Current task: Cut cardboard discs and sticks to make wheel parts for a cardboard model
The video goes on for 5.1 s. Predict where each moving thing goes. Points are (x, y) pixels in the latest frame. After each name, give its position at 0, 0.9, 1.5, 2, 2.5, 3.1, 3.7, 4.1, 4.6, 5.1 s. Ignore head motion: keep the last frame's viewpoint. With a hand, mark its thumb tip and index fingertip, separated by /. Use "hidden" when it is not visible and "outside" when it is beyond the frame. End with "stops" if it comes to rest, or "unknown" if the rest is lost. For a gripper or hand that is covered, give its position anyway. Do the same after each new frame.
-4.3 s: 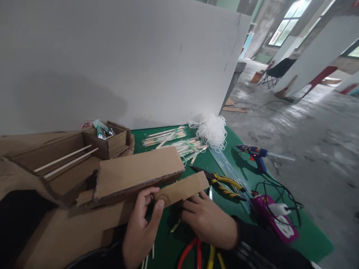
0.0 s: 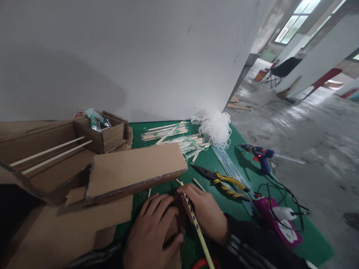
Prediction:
cardboard strip: (177, 228) (175, 223) (173, 248) (174, 238) (183, 214) (181, 210) stops
yellow patterned pencil: (199, 232) (193, 223) (192, 223) (202, 233) (213, 224) (230, 195) (234, 199) (223, 188) stops
left hand: (175, 232)/(180, 218) (180, 230)/(180, 210) (177, 242)/(176, 222) (169, 238)/(177, 219) (186, 233)/(186, 211) (177, 233)/(184, 213) (177, 230)/(184, 214) (172, 229)/(185, 210) (184, 233)/(187, 213) (184, 231)/(186, 209)
right hand: (184, 201)/(175, 195) (188, 209)/(172, 208) (186, 210)/(176, 206) (185, 202)/(181, 198) (192, 195)/(187, 194) (195, 182)/(187, 199) (187, 184)/(187, 200) (184, 182)/(195, 196) (183, 185)/(194, 198) (187, 184)/(198, 196)

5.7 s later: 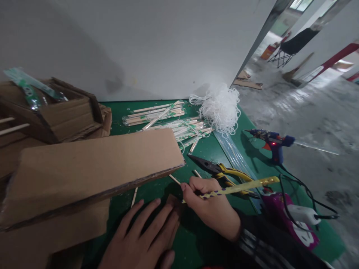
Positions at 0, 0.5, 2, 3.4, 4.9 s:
cardboard strip: (175, 211) (175, 213) (173, 217) hidden (170, 218)
yellow patterned pencil: (233, 189) (233, 189) (228, 195) (229, 191) (215, 190)
left hand: (177, 245)/(181, 217) (175, 238)/(180, 217) (169, 230)/(176, 220) unknown
right hand: (183, 185)/(199, 202) (183, 187)/(199, 202) (178, 196)/(197, 211) (181, 183)/(193, 202) (170, 183)/(177, 201)

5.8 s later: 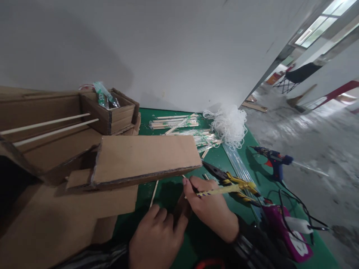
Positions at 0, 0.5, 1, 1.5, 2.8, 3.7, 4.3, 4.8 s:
cardboard strip: (182, 209) (182, 210) (184, 209) (176, 247) (189, 222) (197, 205) (179, 217) (178, 212)
yellow patterned pencil: (223, 191) (221, 192) (252, 205) (245, 250) outside (229, 251) (214, 250) (211, 238)
left hand: (174, 223)/(184, 209) (174, 223)/(183, 208) (177, 221)/(181, 217) (184, 214)/(191, 209) (171, 205)/(183, 207) (178, 214)/(177, 215) (158, 216)/(160, 218) (164, 219)/(167, 220)
right hand: (185, 181)/(187, 195) (184, 183)/(189, 198) (192, 177)/(198, 195) (208, 205)/(203, 210) outside (214, 222)/(207, 218) (202, 229)/(190, 225) (201, 225)/(187, 216)

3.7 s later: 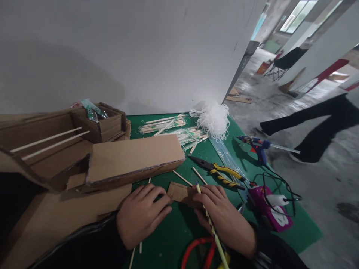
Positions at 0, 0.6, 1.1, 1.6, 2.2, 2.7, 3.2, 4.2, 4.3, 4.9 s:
cardboard strip: (185, 195) (169, 206) (169, 203) (168, 203) (169, 202) (169, 201) (165, 206) stops
yellow patterned pencil: (213, 229) (200, 229) (197, 220) (198, 221) (197, 219) (195, 217) (206, 191) (197, 188) stops
left hand: (168, 204)/(168, 205) (149, 207)/(153, 209) (155, 209)/(158, 210) (153, 207)/(160, 210) (155, 206)/(156, 214) (157, 206)/(158, 212) (153, 208)/(150, 216) (154, 206)/(152, 216) stops
right hand: (201, 207)/(194, 204) (191, 215)/(179, 211) (190, 211)/(176, 205) (189, 211)/(176, 205) (189, 210)/(176, 205) (189, 209)/(175, 204) (168, 185)/(174, 198) (164, 186)/(178, 197) stops

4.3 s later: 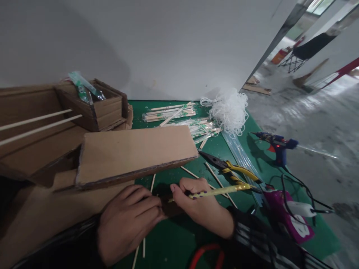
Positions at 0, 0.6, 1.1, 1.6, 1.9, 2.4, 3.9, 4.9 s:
yellow patterned pencil: (213, 193) (211, 191) (209, 191) (208, 193) (207, 195) (216, 185) (210, 195) (210, 193)
left hand: (161, 210)/(159, 219) (162, 210)/(159, 220) (162, 211)/(159, 219) (161, 211)/(158, 220) (161, 210)/(159, 218) (158, 206)/(161, 210) (154, 201)/(160, 194) (155, 201)/(161, 195)
right hand: (172, 186)/(190, 201) (175, 186)/(191, 202) (175, 189)/(190, 203) (174, 191)/(189, 205) (172, 192)/(188, 206) (181, 177)/(192, 196) (168, 193)/(183, 206) (172, 189)/(190, 203)

